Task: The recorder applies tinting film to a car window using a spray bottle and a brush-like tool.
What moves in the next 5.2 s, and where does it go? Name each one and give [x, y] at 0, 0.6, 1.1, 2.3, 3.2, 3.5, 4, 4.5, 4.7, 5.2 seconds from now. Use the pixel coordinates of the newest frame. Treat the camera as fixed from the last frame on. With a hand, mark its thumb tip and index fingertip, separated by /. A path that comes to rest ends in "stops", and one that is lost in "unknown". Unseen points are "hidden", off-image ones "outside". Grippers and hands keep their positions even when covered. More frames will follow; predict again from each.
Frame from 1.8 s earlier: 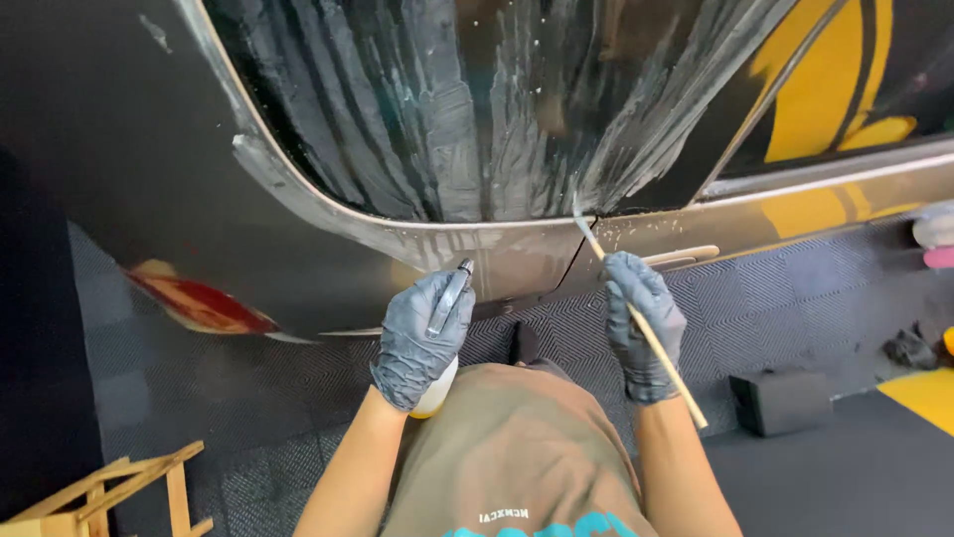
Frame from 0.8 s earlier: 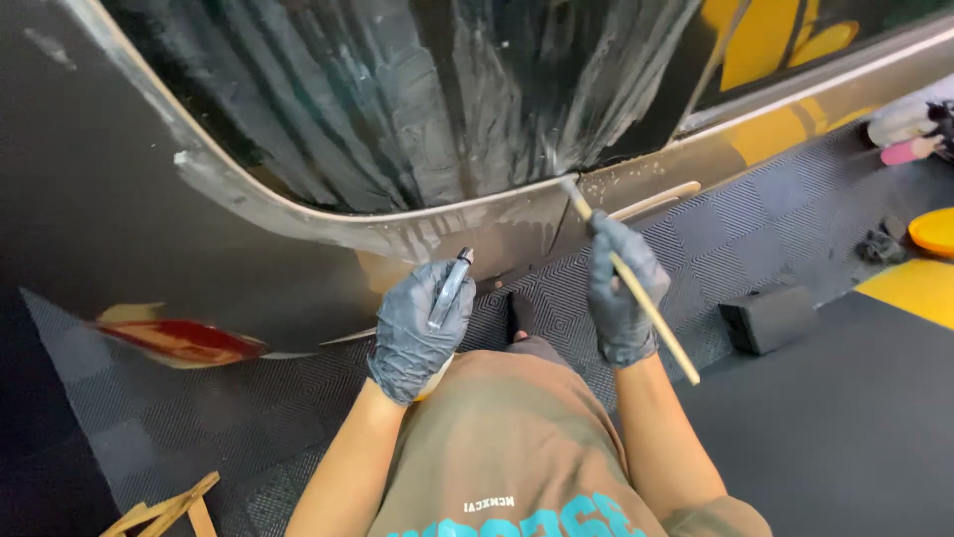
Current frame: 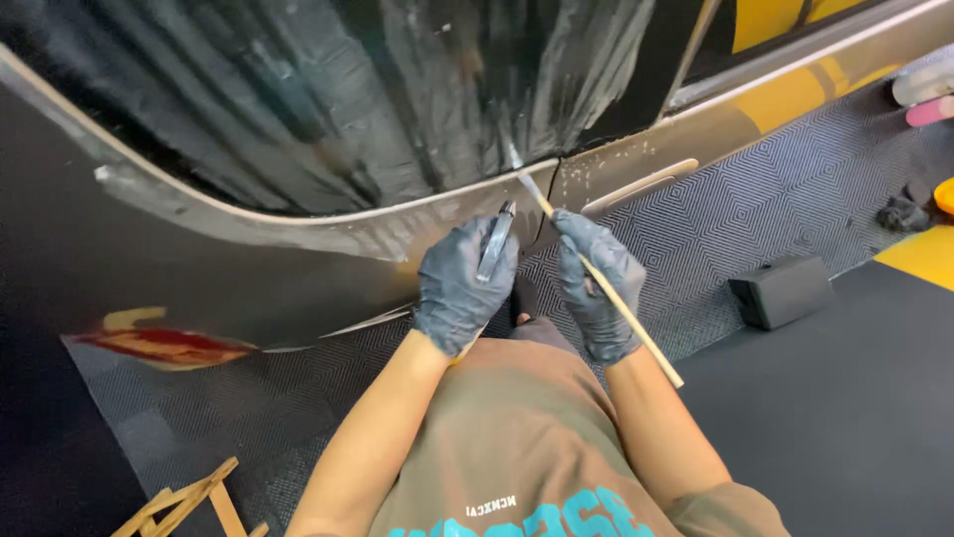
spray bottle with chrome trigger: [481, 280] [515, 259] [510, 263] [492, 284] [499, 277] stops
long wooden-handled brush: [599, 279] [648, 262] [652, 261] [624, 278] [657, 268] [639, 276] [638, 270] [651, 279] [619, 287] [605, 282]
left hand: [512, 236]/[502, 230] [540, 208]/[524, 201] [535, 215]/[521, 215] [518, 246]/[505, 236] [527, 237]/[512, 229] [529, 235]/[517, 228] [534, 235]/[527, 215] [533, 238]/[523, 230] stops
right hand: [574, 228]/[572, 216] [615, 218]/[609, 207] [624, 207]/[618, 193] [599, 221]/[595, 208] [611, 218]/[613, 218] [611, 219]/[609, 211] [596, 230]/[595, 223] [618, 236]/[619, 224] [591, 254]/[593, 235] [574, 263]/[568, 234]

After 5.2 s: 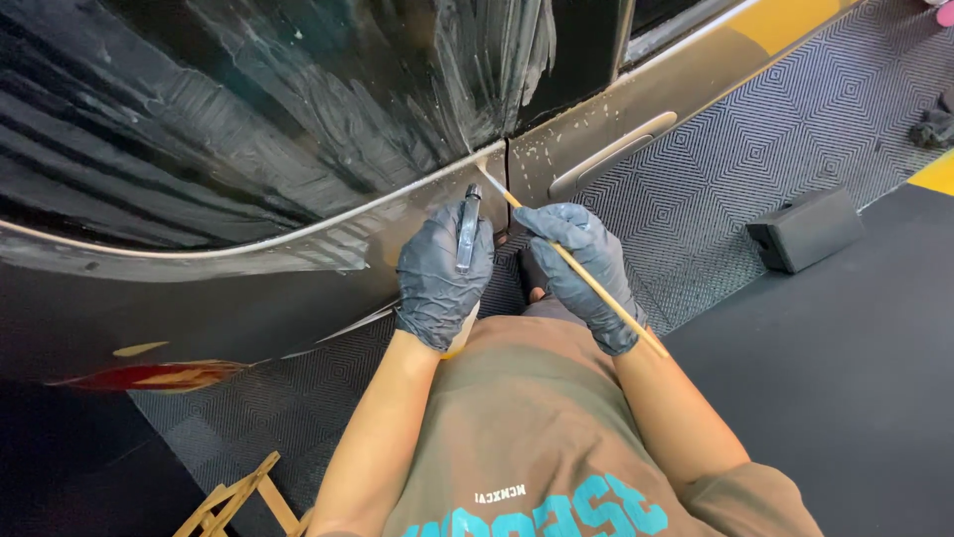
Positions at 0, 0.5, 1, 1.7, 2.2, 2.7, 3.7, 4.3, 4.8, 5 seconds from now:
spray bottle with chrome trigger: [464, 268] [463, 268] [461, 270] [463, 271] [460, 274] [461, 273] [488, 233] [475, 223] [378, 295] [339, 321]
long wooden-handled brush: [571, 261] [568, 262] [587, 247] [578, 254] [580, 254] [568, 262] [626, 246] [566, 225] [490, 269] [440, 313]
left hand: [486, 222]/[474, 217] [484, 223]/[475, 211] [483, 225]/[473, 218] [486, 226]/[478, 220] [482, 227]/[476, 227] [484, 229]/[478, 229] [506, 185]/[491, 179] [483, 178]/[470, 174] [380, 254]/[370, 252] [345, 281]/[343, 273]
right hand: [536, 244]/[524, 215] [541, 238]/[530, 214] [553, 214]/[544, 195] [543, 227]/[533, 208] [547, 225]/[535, 204] [542, 216]/[534, 201] [586, 212]/[577, 199] [537, 192]/[540, 182] [453, 241]/[439, 220] [411, 277]/[383, 252]

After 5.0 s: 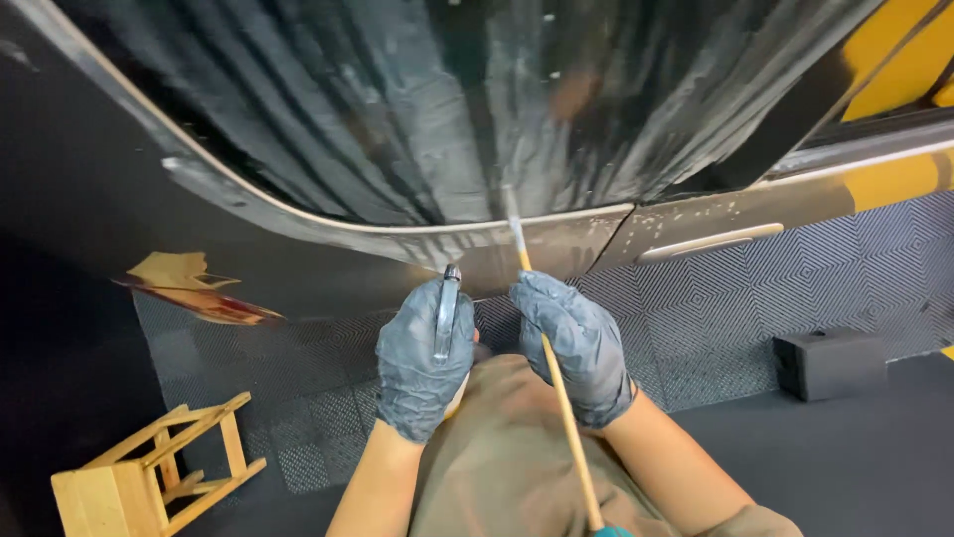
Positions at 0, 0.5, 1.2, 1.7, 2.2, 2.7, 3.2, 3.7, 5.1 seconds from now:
spray bottle with chrome trigger: [446, 337] [354, 376] [313, 385] [293, 382] [288, 390] [277, 400] [279, 397] [271, 400] [279, 394]
long wooden-handled brush: [555, 370] [555, 384] [495, 422] [472, 416] [364, 388] [314, 401] [315, 392] [325, 399] [221, 371]
left hand: [468, 301]/[462, 290] [387, 338]/[382, 316] [347, 351]/[340, 321] [315, 339]/[307, 311] [297, 341]/[290, 315] [282, 349]/[275, 322] [289, 347]/[281, 320] [280, 348]/[273, 325] [286, 340]/[281, 316]
right hand: [532, 321]/[522, 290] [527, 324]/[523, 303] [447, 329]/[442, 329] [410, 334]/[377, 310] [187, 267]/[235, 221] [192, 303]/[217, 270] [200, 292]/[195, 247] [186, 276]/[216, 249] outside/[96, 189]

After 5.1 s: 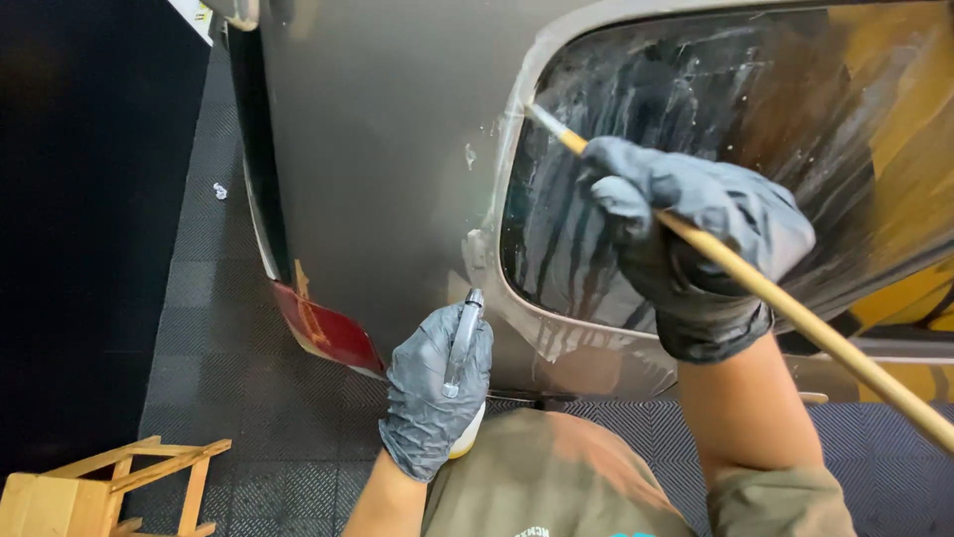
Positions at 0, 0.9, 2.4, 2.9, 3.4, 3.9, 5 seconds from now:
spray bottle with chrome trigger: [461, 370] [470, 360] [447, 206] [401, 420] [365, 461] [350, 453] [349, 450]
long wooden-handled brush: [730, 263] [821, 273] [842, 277] [761, 272] [680, 196] [641, 210] [609, 229]
left hand: [482, 326]/[474, 310] [496, 312]/[486, 305] [496, 105]/[471, 128] [412, 355]/[406, 341] [379, 431]/[373, 415] [371, 425]/[369, 403] [371, 422]/[371, 400]
right hand: [621, 172]/[662, 180] [866, 120]/[857, 115] [804, 262]/[840, 233] [620, 132]/[633, 141] [587, 123]/[596, 147] [566, 146]/[583, 132] [521, 193]/[534, 169]

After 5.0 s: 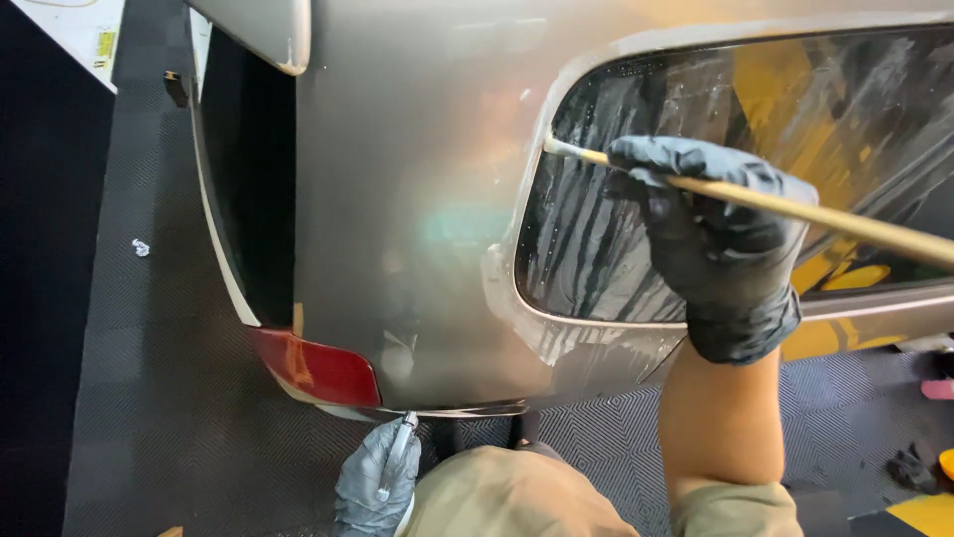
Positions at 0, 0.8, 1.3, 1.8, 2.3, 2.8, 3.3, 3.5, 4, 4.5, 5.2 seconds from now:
spray bottle with chrome trigger: [395, 477] [415, 476] [438, 472] [452, 464] [455, 460] [469, 457] [473, 460] [474, 462] [474, 462] [471, 461] [463, 460]
long wooden-handled brush: [753, 198] [763, 293] [758, 305] [711, 306] [642, 343] [643, 361] [654, 360] [663, 360] stops
left hand: [413, 444]/[406, 423] [435, 443]/[425, 418] [459, 436]/[448, 417] [472, 429]/[459, 408] [472, 426]/[457, 406] [486, 424]/[470, 402] [489, 425]/[474, 401] [488, 426]/[473, 402] [488, 426]/[474, 401] [485, 428]/[471, 402] [479, 429]/[465, 403]
right hand: [644, 179]/[667, 153] [640, 174]/[679, 203] [641, 196]/[653, 185] [630, 229]/[631, 201] [579, 287]/[565, 256] [578, 308]/[566, 286] [572, 303]/[566, 289] [581, 305]/[570, 282] [589, 298]/[582, 285] [588, 299]/[579, 287] [589, 283]/[591, 285]

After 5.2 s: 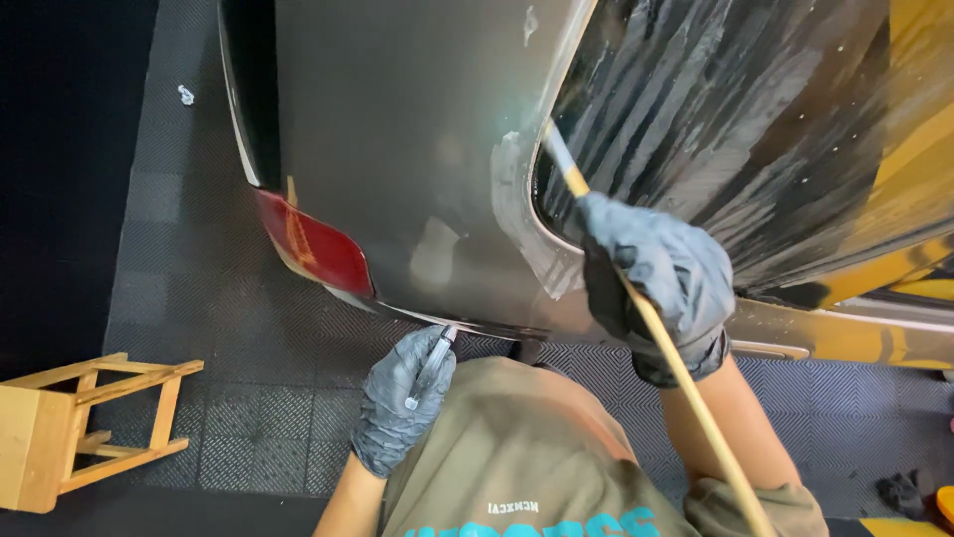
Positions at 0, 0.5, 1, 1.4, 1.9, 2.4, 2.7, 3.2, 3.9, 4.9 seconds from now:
spray bottle with chrome trigger: [425, 385] [417, 383] [410, 374] [406, 368] [401, 364] [400, 360] [401, 361] [404, 358] [406, 362] [411, 367]
long wooden-handled brush: [659, 333] [649, 324] [638, 349] [615, 382] [597, 379] [594, 390] [690, 327] [630, 390] [604, 398] [569, 379]
left hand: [449, 359]/[442, 331] [442, 358]/[437, 327] [437, 350]/[434, 320] [434, 349]/[434, 320] [431, 347]/[433, 318] [430, 346]/[434, 314] [433, 344]/[437, 315] stops
right hand: [601, 225]/[601, 225] [607, 230]/[604, 197] [595, 254]/[595, 229] [585, 276]/[574, 255] [570, 272]/[561, 250] [577, 294]/[569, 264] [601, 222]/[596, 200] [578, 272]/[568, 251] [571, 319]/[553, 274] [526, 325]/[533, 276]

